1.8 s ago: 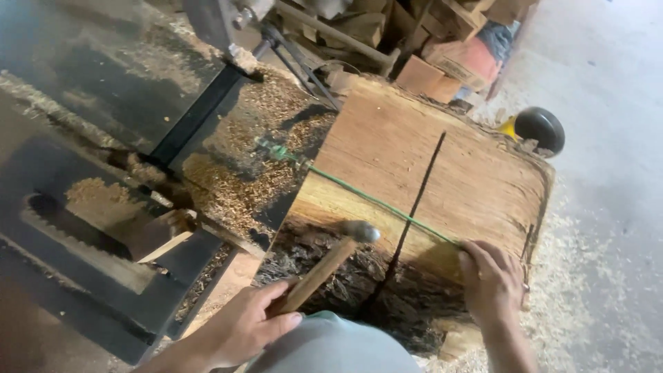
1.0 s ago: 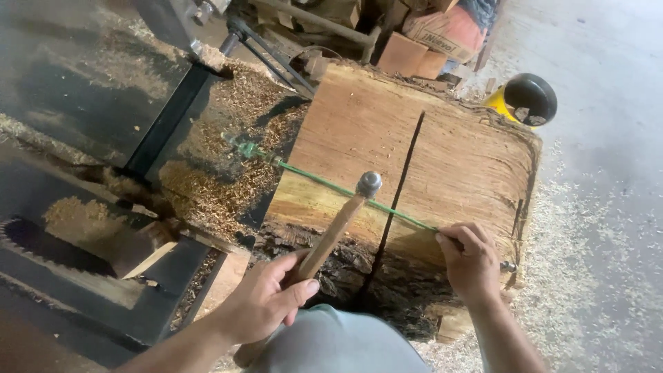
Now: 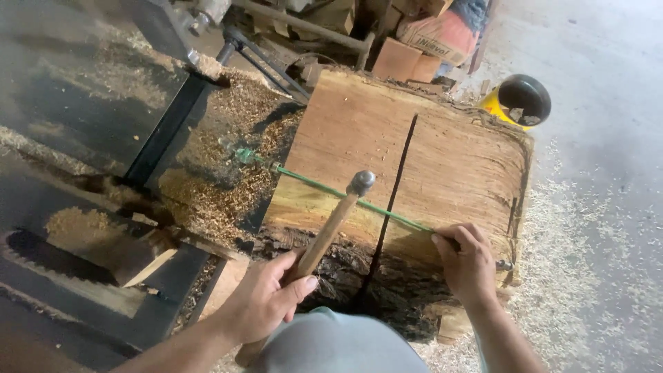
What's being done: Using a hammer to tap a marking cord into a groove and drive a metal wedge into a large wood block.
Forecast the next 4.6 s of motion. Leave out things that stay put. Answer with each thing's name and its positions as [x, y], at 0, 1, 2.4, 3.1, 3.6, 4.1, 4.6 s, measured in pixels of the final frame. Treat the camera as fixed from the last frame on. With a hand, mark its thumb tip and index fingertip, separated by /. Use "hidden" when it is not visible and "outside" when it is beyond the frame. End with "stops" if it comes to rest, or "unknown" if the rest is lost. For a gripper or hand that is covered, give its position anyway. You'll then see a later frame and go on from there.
ball-peen hammer with wooden handle: [318, 249] [317, 249] [368, 272] [367, 265] [367, 262] [366, 255] [370, 253]
left hand: [315, 282]/[320, 272] [316, 280]/[314, 283] [368, 300]/[361, 264] [368, 290]/[365, 270] [368, 286]/[363, 262] [368, 281]/[359, 257] [371, 277]/[366, 272]
right hand: [437, 239]/[438, 233] [443, 241]/[442, 234] [445, 238]/[444, 241] [500, 268]/[497, 258] [499, 262]/[499, 256] [500, 254]/[500, 247] [502, 251]/[502, 246]

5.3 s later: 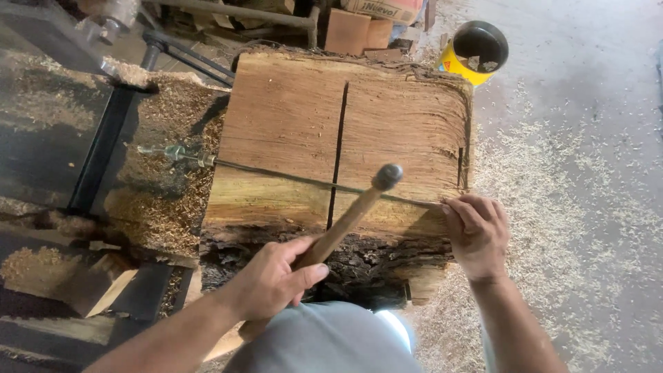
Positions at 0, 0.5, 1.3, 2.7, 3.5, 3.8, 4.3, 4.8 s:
ball-peen hammer with wooden handle: [328, 242] [345, 244] [319, 236] [309, 234] [342, 234] [343, 243] [340, 243] [348, 255]
thin green metal rod with end fittings: [306, 180] [307, 179] [307, 179] [282, 169] [288, 167] [289, 168] [287, 168] [322, 179]
left hand: [324, 272]/[329, 240] [345, 266]/[339, 233] [319, 261]/[324, 235] [306, 258]/[303, 228] [342, 257]/[342, 231] [345, 265]/[339, 232] [343, 265]/[340, 232] [341, 282]/[341, 246]
right hand: [446, 206]/[446, 202] [446, 208]/[448, 198] [451, 209]/[459, 200] [437, 200]/[435, 190] [432, 205]/[437, 192] [439, 202]/[439, 196] [444, 209]/[444, 193] [493, 234]/[488, 222]

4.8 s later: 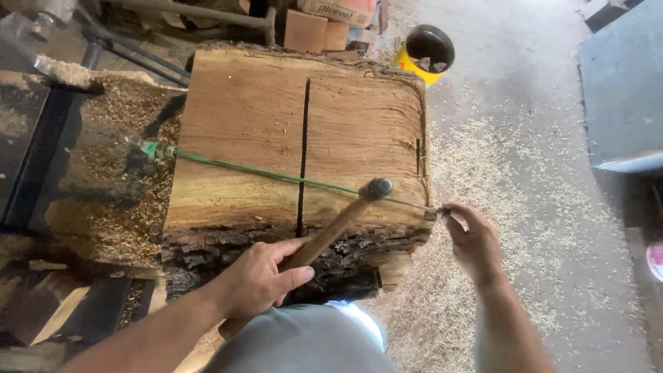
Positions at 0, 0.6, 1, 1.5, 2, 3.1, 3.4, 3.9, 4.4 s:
ball-peen hammer with wooden handle: [317, 247] [325, 249] [335, 240] [243, 303] [179, 288] [133, 231] [146, 223] [145, 217] [107, 206]
thin green metal rod with end fittings: [287, 177] [291, 178] [285, 176] [308, 193] [295, 175] [292, 168] [294, 168] [281, 162] [287, 169]
left hand: [311, 273]/[309, 240] [322, 275]/[317, 240] [332, 264]/[328, 232] [228, 329]/[258, 296] [166, 338]/[188, 298] [124, 267]/[154, 239] [144, 251]/[164, 236] [142, 241]/[166, 231] [97, 247]/[129, 212]
right hand: [449, 218]/[444, 207] [450, 215]/[444, 205] [443, 213]/[438, 205] [437, 215]/[437, 208] [301, 185]/[307, 166] [299, 173]/[292, 165] [296, 175]/[292, 164] [245, 169]/[243, 154] [249, 162]/[247, 156]

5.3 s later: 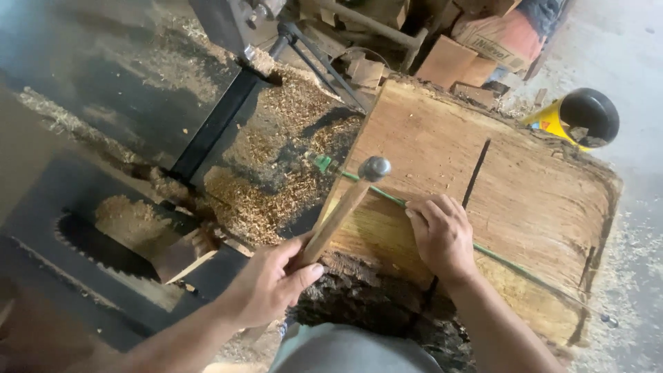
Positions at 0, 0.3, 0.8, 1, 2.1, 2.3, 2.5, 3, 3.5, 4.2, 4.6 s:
ball-peen hammer with wooden handle: [321, 238] [319, 237] [320, 242] [317, 243] [319, 283] [337, 304] [360, 325] [377, 340] [369, 339] [386, 346] [406, 343]
thin green metal rod with end fittings: [452, 232] [452, 231] [452, 231] [450, 232] [457, 225] [460, 227] [460, 227] [460, 227] [460, 227] [443, 218] [445, 215]
left hand: [316, 272]/[326, 253] [314, 273]/[320, 259] [320, 271]/[328, 249] [315, 274]/[326, 257] [306, 317]/[303, 288] [302, 354]/[313, 333] [324, 351]/[345, 305] [349, 364]/[372, 318] [338, 372]/[359, 320] outside/[374, 328] outside/[391, 326]
right hand: [412, 210]/[409, 208] [412, 211]/[411, 206] [413, 212]/[411, 208] [412, 212]/[410, 207] [431, 211]/[426, 206] [431, 274]/[423, 255] [466, 344]/[444, 298] [435, 356]/[449, 309] [622, 331]/[643, 312] [612, 323]/[606, 310] [613, 320]/[605, 306]

